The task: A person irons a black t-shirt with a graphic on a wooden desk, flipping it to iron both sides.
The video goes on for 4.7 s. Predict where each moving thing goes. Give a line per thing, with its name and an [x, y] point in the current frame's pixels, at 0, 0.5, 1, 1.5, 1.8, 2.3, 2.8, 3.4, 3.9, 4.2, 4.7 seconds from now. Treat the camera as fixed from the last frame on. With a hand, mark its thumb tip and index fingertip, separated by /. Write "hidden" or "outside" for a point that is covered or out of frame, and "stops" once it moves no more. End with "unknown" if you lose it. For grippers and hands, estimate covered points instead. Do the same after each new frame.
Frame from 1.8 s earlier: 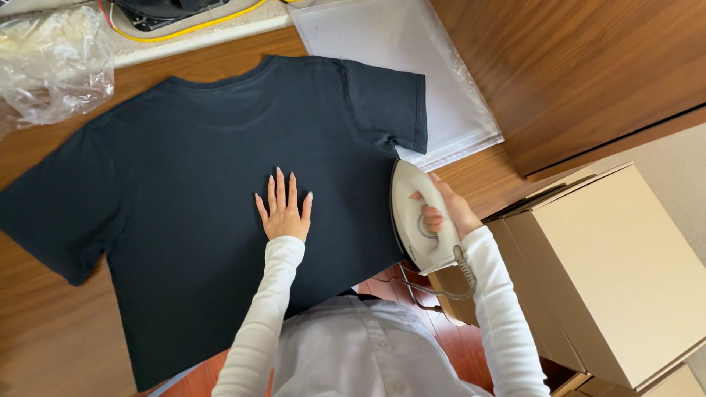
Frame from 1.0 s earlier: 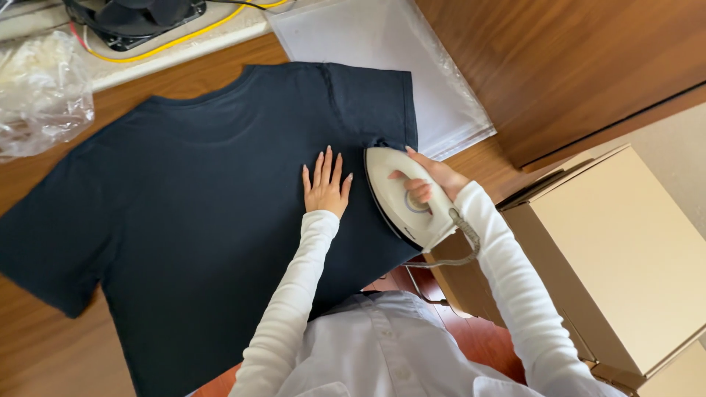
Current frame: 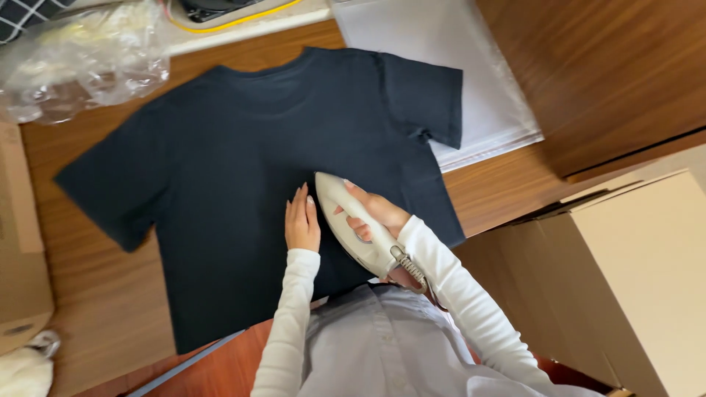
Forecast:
white corded clothes iron: [355, 225] [428, 244] [438, 258] [320, 272] [403, 256] [439, 244] [326, 205] [394, 159] [425, 186] [453, 208] [380, 231]
left hand: [311, 202]/[307, 186] [327, 210]/[315, 189] [309, 213]/[302, 194] [272, 234]/[273, 211] [310, 229]/[299, 210] [309, 218]/[301, 201] [300, 185]/[293, 166] [312, 186]/[298, 165] [311, 188]/[298, 168] [312, 190]/[299, 171] [305, 214]/[294, 197]
right hand: [346, 182]/[337, 210] [438, 205]/[416, 229] [445, 219]/[420, 240] [313, 229]/[307, 256] [416, 213]/[391, 236] [433, 208]/[412, 228] [311, 162]/[310, 187] [395, 107]/[383, 133] [433, 137]/[416, 160] [465, 165]/[444, 184] [380, 193]/[370, 214]

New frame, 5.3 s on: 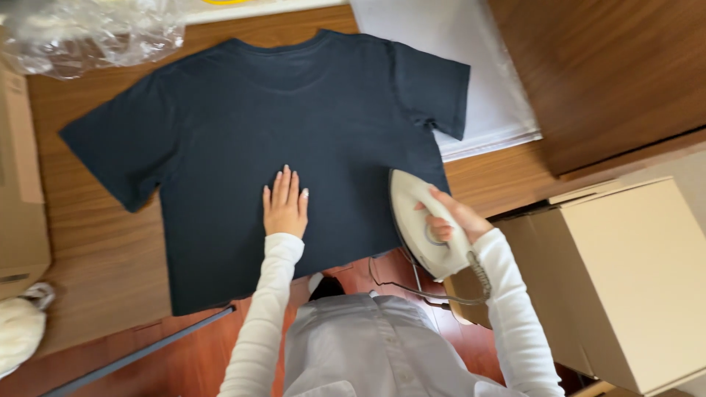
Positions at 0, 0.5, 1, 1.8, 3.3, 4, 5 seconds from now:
white corded clothes iron: [428, 224] [466, 228] [343, 253] [459, 225] [457, 175] [328, 134] [306, 92]
left hand: [306, 191]/[296, 173] [305, 194]/[296, 180] [293, 215]/[286, 196] [303, 217]/[292, 200] [296, 153]/[283, 135] [294, 117]/[285, 103] [263, 65]/[265, 54]
right hand: [433, 188]/[418, 209] [458, 193]/[445, 210] [321, 222]/[321, 241] [460, 187]/[443, 205] [467, 138]/[448, 158] [313, 92]/[310, 117] [281, 52]/[284, 81]

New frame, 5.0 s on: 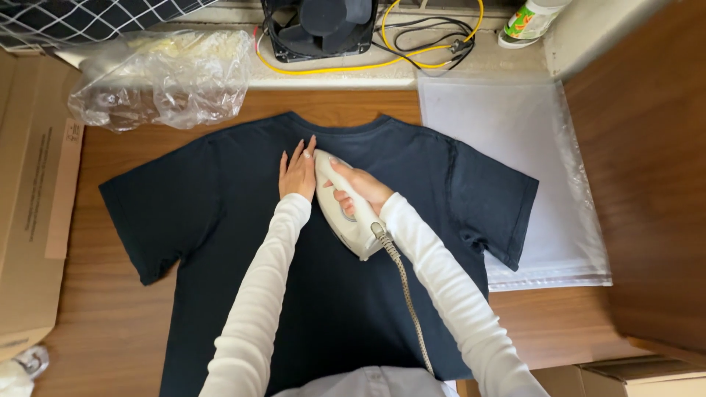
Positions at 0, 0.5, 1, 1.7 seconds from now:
white corded clothes iron: [347, 204] [387, 186] [401, 180] [399, 173]
left hand: [309, 154]/[314, 138] [325, 161]/[317, 141] [346, 151]/[340, 137] [386, 134]/[394, 125]
right hand: [329, 160]/[326, 185] [388, 141]/[374, 163] [414, 133]/[391, 153] [425, 127]/[399, 141]

